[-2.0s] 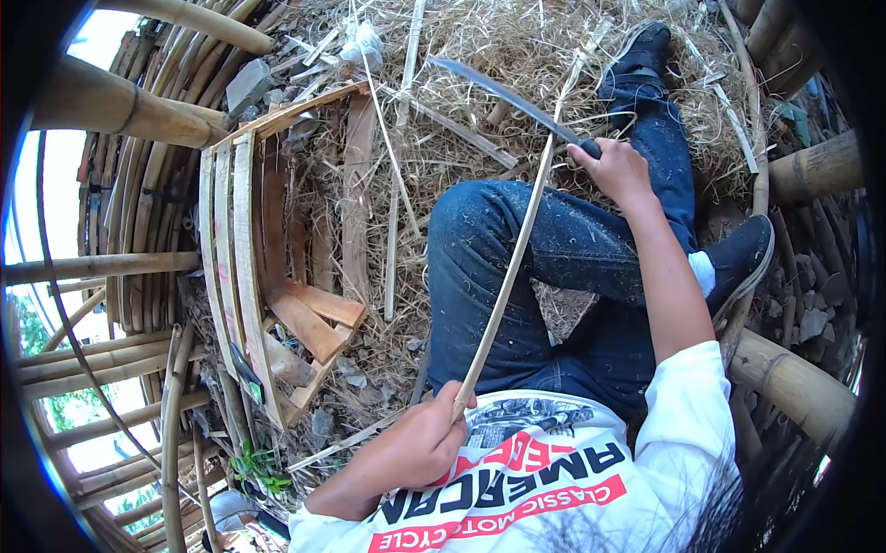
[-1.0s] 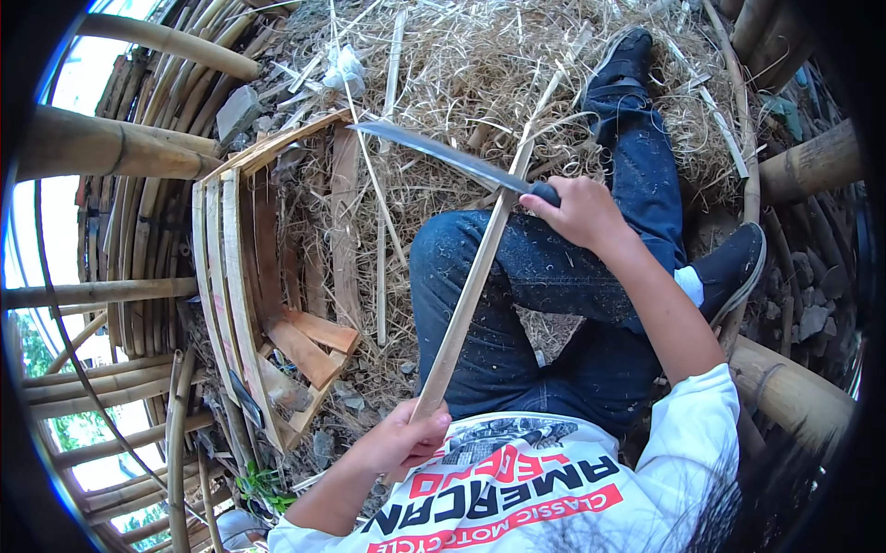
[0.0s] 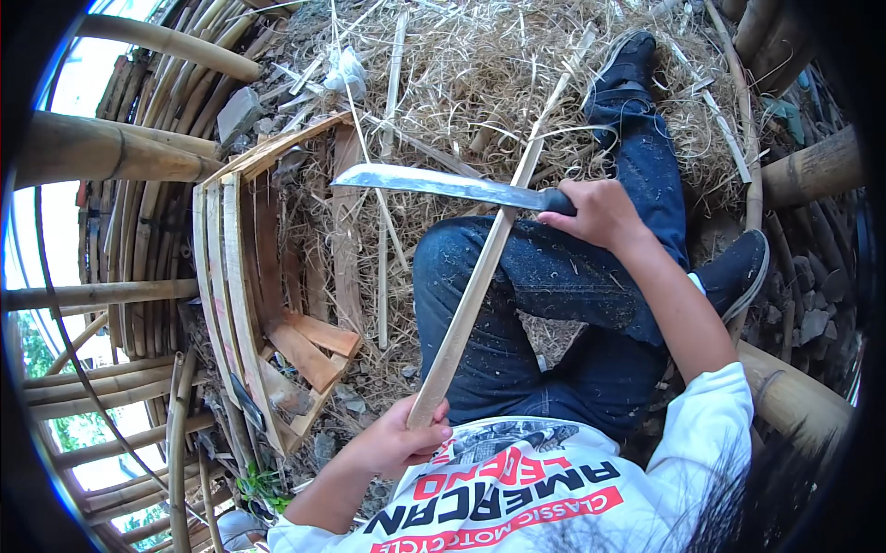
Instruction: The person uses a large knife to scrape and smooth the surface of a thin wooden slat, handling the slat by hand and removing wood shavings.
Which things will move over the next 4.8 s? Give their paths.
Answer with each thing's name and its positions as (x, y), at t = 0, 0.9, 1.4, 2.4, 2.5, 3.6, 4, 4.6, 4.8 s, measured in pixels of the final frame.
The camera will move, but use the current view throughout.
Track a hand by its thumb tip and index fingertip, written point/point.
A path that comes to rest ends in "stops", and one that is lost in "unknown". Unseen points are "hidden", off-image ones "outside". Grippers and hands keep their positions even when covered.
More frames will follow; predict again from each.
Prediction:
large knife with black handle: (457, 187) (517, 144) (566, 108) (512, 145) (533, 128) (489, 172) (514, 188) (317, 212) (375, 174)
long flat bamboo slat: (498, 235) (509, 233) (519, 231) (518, 230) (523, 226) (489, 232) (399, 321) (398, 365) (478, 325)
left hand: (453, 431)/(436, 418) (451, 443)/(441, 428) (458, 458)/(444, 436) (464, 458)/(453, 430) (466, 459)/(455, 432) (467, 381)/(453, 329) (379, 398)/(373, 388) (384, 448)/(367, 434) (431, 466)/(426, 450)
right hand: (540, 213)/(569, 197) (579, 171)/(610, 175) (596, 148)/(624, 150) (585, 180)/(611, 173) (590, 172)/(616, 169) (578, 303)/(597, 297) (567, 330)/(564, 340) (491, 459)/(498, 401) (526, 456)/(540, 398)

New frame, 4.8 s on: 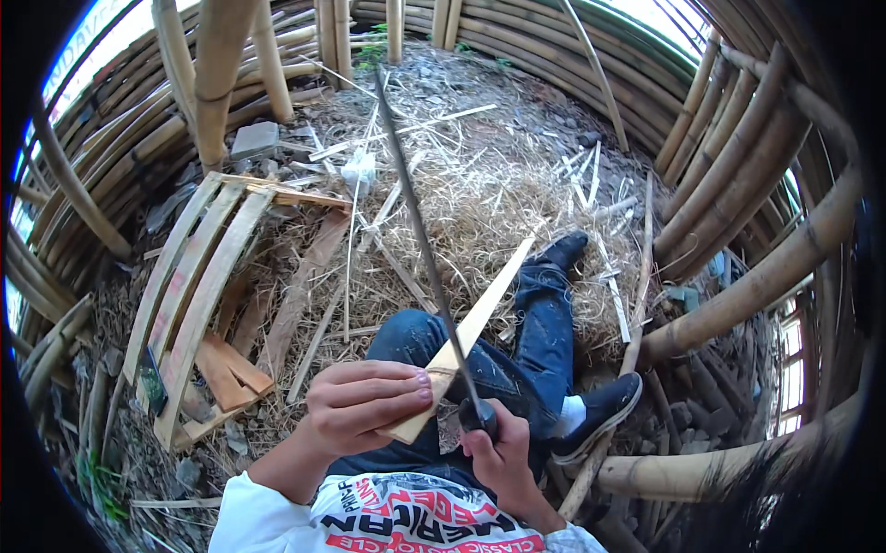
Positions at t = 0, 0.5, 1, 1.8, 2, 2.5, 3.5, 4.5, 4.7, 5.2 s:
large knife with black handle: (426, 252) (457, 240) (487, 243) (506, 267) (414, 260) (436, 264) (510, 258) (529, 258) (528, 268) (403, 303)
long flat bamboo slat: (482, 312) (507, 312) (503, 303) (500, 295) (503, 288) (495, 294) (505, 300) (503, 291) (495, 284) (503, 299)
left hand: (419, 410)/(426, 389) (455, 413)/(465, 397) (452, 407)/(463, 393) (450, 417)/(437, 400) (436, 402)/(433, 383) (422, 401)/(411, 387) (433, 412)/(406, 395) (404, 402)/(382, 382) (413, 395)/(395, 368) (415, 398)/(422, 388)
right hand: (468, 429)/(464, 417) (489, 425)/(485, 412) (498, 395)/(496, 398) (507, 369)/(501, 380) (473, 401)/(484, 390) (483, 377)/(496, 370) (516, 331)/(518, 344) (524, 301)/(525, 318) (523, 313)/(521, 329) (481, 409)/(495, 398)

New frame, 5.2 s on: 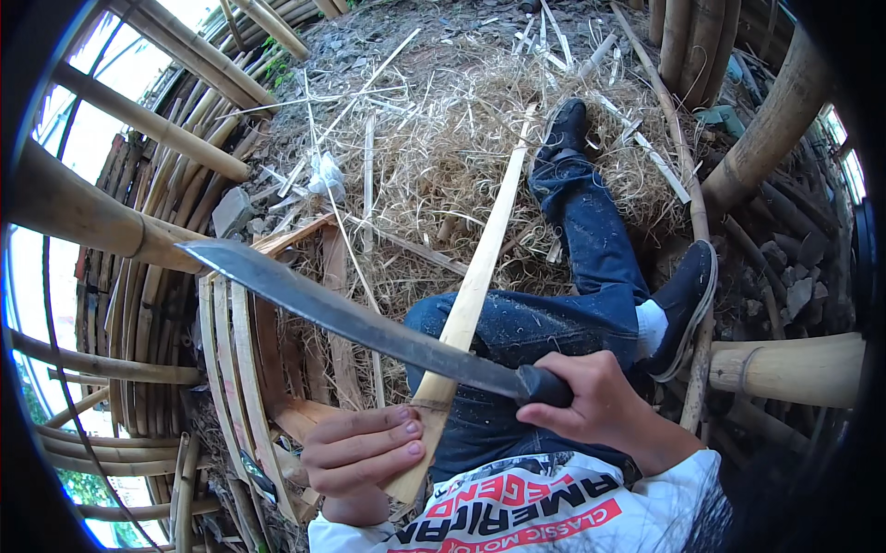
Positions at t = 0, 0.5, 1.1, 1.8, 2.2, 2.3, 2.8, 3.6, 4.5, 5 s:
large knife with black handle: (374, 332) (420, 283) (480, 204) (499, 172) (493, 155) (495, 153) (453, 197) (349, 320) (460, 189) (469, 163)
long flat bamboo slat: (480, 270) (493, 282) (501, 278) (473, 265) (457, 259) (459, 257) (441, 257) (446, 265) (438, 270) (424, 260)
left hand: (417, 446)/(417, 436) (425, 471)/(437, 453) (436, 486)/(435, 474) (361, 477)/(350, 467) (371, 458)/(326, 446) (379, 452)/(335, 441) (386, 417)/(352, 410) (394, 414)/(359, 413) (394, 428)/(354, 432) (366, 421)/(334, 428)
right hand: (516, 413)/(537, 381) (529, 371)/(556, 353) (546, 276)/(562, 285) (531, 217)/(546, 238) (524, 205)/(540, 224) (524, 204)/(541, 221) (511, 270)/(520, 278) (490, 380)/(524, 355) (519, 251)/(538, 260) (515, 214)/(535, 226)

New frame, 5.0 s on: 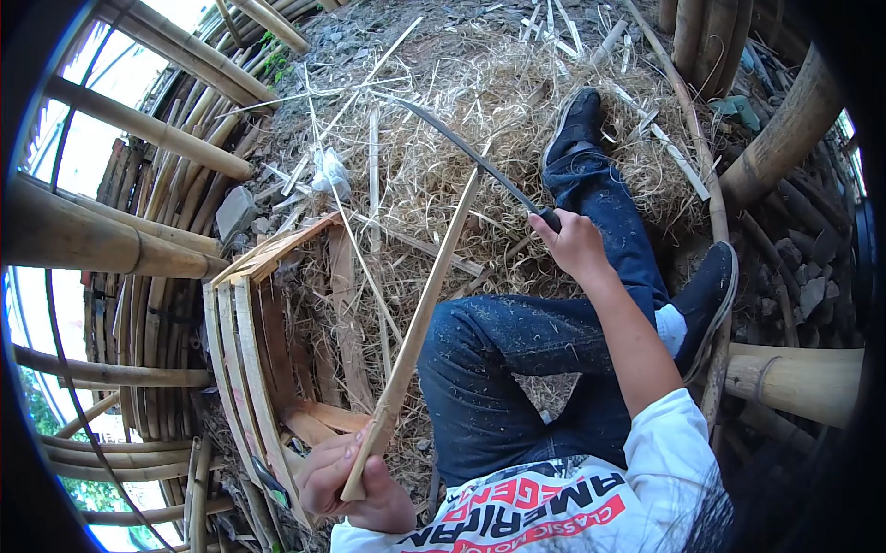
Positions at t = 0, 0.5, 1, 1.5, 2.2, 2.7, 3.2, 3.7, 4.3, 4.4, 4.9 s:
large knife with black handle: (480, 160) (452, 191) (481, 163) (490, 155) (489, 163) (461, 183) (473, 192) (431, 323) (431, 331) (392, 366) (408, 419)
long flat bamboo slat: (436, 276) (425, 278) (439, 271) (427, 280) (418, 304) (412, 296) (439, 288) (448, 299) (483, 293) (496, 296) (506, 308)
left hand: (379, 449)/(346, 455) (346, 432)/(335, 436) (349, 421)/(346, 431) (311, 473)/(319, 478) (316, 501)/(314, 479) (306, 478)/(309, 465) (370, 424)/(369, 421) (393, 434)/(414, 421) (462, 426)/(450, 431) (477, 434)/(469, 439) (496, 457)/(489, 447)
right hand: (531, 215)/(551, 226) (507, 247)/(529, 254) (522, 206)/(548, 217) (529, 209)/(550, 213) (533, 218)/(549, 224) (520, 234)/(536, 236) (532, 260)/(546, 262) (522, 387)/(539, 373) (518, 413)/(532, 395) (501, 430)/(520, 407) (503, 448)/(535, 424)

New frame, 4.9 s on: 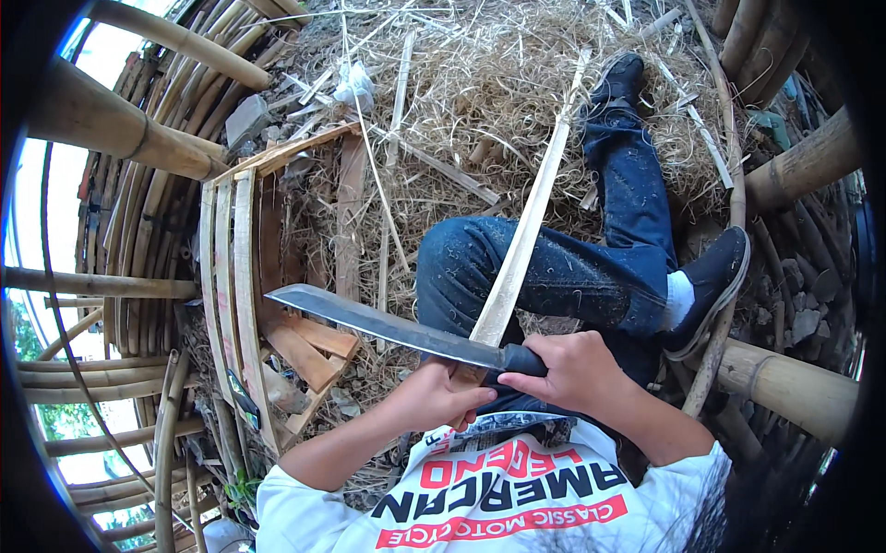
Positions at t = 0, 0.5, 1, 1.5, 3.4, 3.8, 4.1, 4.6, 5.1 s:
large knife with black handle: (406, 332) (478, 253) (527, 192) (546, 174) (468, 218) (474, 208) (476, 200) (482, 190) (484, 170)
long flat bamboo slat: (527, 229) (526, 233) (525, 244) (524, 233) (495, 249) (493, 249) (488, 254) (481, 262) (480, 242)
left hand: (494, 390)/(485, 378) (486, 409)/(475, 400) (472, 436)/(461, 427) (463, 440)/(453, 427) (433, 431)/(430, 406) (431, 436)/(429, 405) unknown
right hand: (504, 379)/(539, 360) (556, 304)/(585, 298) (586, 245)/(610, 248) (593, 228)/(614, 239) (548, 251)/(578, 250) (551, 242)/(577, 237) (552, 235)/(575, 231) (556, 222)/(577, 219) (552, 204)/(574, 205)

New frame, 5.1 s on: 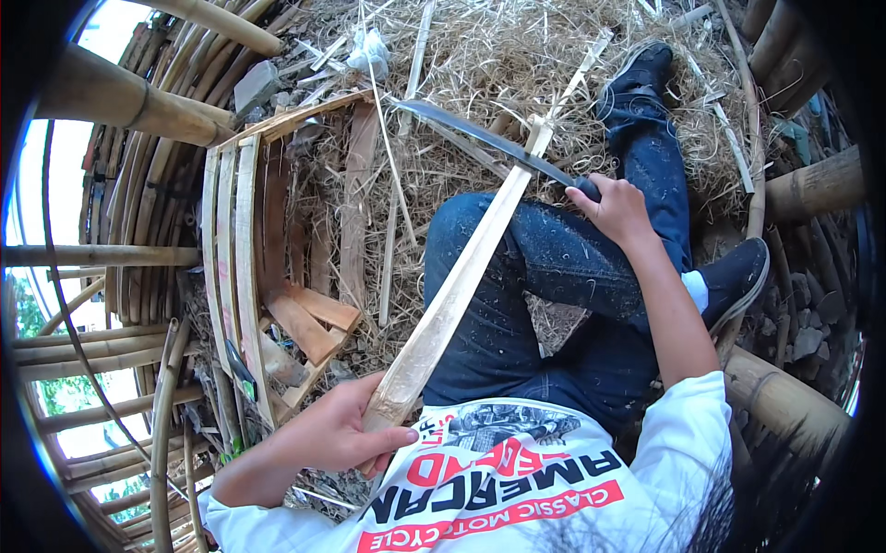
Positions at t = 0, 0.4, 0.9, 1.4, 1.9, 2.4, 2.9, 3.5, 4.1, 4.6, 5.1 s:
large knife with black handle: (501, 145) (436, 229) (499, 143) (522, 151) (550, 139) (532, 147) (489, 172) (504, 160) (568, 140) (568, 141) (546, 148)
long flat bamboo slat: (494, 221) (502, 216) (508, 216) (516, 219) (533, 217) (521, 212) (515, 212) (512, 215) (530, 214) (526, 211) (515, 207)
left hand: (419, 424)/(417, 397) (419, 394)/(418, 372) (422, 409)/(418, 376) (423, 420)/(417, 380) (415, 434)/(416, 388) (405, 432)/(401, 385) (401, 434)/(401, 385) (395, 432)/(397, 380) (391, 425)/(394, 373) (394, 429)/(396, 379) (395, 423)/(393, 373)
right hand: (570, 187)/(592, 190) (541, 246)/(573, 234) (566, 195)/(594, 198) (581, 184)/(608, 187) (596, 177)/(620, 186) (586, 188)/(610, 196) (574, 196)/(598, 197) (581, 189)/(608, 194) (608, 179)/(629, 191) (608, 188)/(629, 198) (599, 191)/(622, 201)

